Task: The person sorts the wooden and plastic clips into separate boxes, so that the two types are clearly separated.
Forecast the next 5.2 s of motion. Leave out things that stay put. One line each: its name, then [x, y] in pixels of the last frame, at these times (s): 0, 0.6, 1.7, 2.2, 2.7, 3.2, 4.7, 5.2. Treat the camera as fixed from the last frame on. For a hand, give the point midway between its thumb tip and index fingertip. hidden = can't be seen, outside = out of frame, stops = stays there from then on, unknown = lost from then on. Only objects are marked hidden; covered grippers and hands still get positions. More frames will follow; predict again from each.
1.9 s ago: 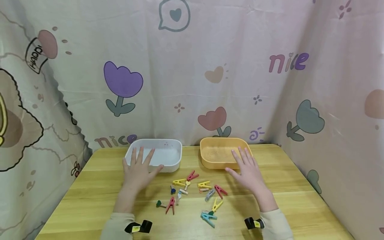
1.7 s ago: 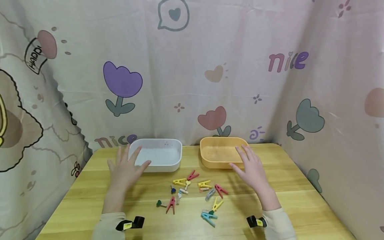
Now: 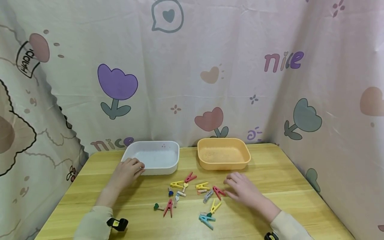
red plastic clip: [218, 192] [218, 192] [219, 189] [216, 181] [208, 173] [202, 161] [181, 149] [176, 147]
left hand: [138, 170] [141, 170] [147, 171] stops
right hand: [221, 190] [221, 196] [221, 189] [218, 181] [210, 172] [204, 162] [183, 150] [177, 148]

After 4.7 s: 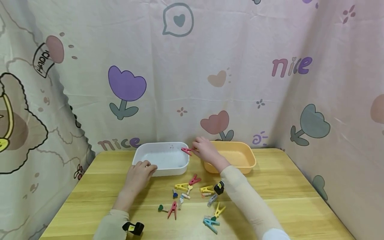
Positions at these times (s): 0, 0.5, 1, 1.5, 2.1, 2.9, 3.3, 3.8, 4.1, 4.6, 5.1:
red plastic clip: [187, 151] [182, 148] [178, 146] [177, 146] [179, 157] stops
right hand: [189, 152] [182, 149] [179, 148] [177, 147] [176, 147] [179, 147] [185, 151] [193, 159] [198, 164] [206, 176] [213, 189]

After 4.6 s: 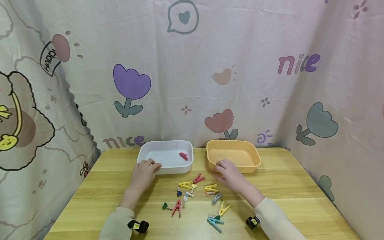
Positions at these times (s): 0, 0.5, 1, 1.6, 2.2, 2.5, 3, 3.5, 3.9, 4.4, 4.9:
gray plastic clip: [217, 198] [217, 198] [217, 198] [216, 197] [213, 192] [211, 184] [203, 172] [193, 162] [186, 155] [181, 150] [177, 147]
right hand: [210, 175] [218, 188] [217, 196] [217, 198] [216, 193] [212, 185] [205, 173] [195, 163] [188, 157] [182, 151] [176, 149]

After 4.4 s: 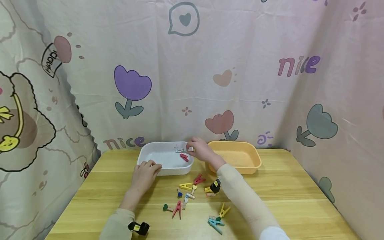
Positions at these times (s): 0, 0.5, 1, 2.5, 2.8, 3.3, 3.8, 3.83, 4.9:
gray plastic clip: [182, 151] [178, 148] [175, 146] [172, 156] stops
right hand: [183, 152] [177, 150] [176, 148] [175, 146] [179, 148] [189, 153] [203, 161] [204, 161] [224, 192]

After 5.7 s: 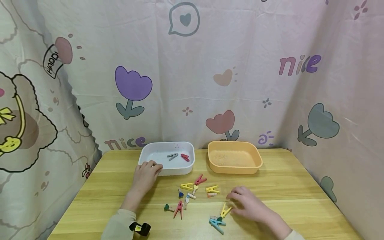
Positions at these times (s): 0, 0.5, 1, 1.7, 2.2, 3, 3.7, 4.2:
yellow plastic clip: [225, 211] [225, 211] [226, 211] [225, 205] [222, 195] [209, 180] [200, 169] [192, 162]
right hand: [226, 208] [224, 210] [225, 210] [225, 204] [222, 194] [210, 179] [200, 169] [191, 162]

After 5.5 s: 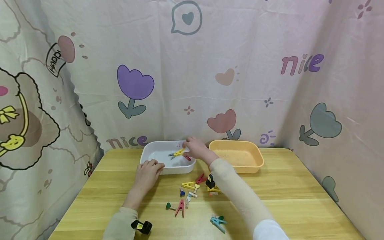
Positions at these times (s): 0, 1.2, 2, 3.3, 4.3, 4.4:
yellow plastic clip: [179, 153] [180, 161] stops
right hand: [179, 153] [177, 150] [187, 155] [212, 180] [215, 191] [215, 191]

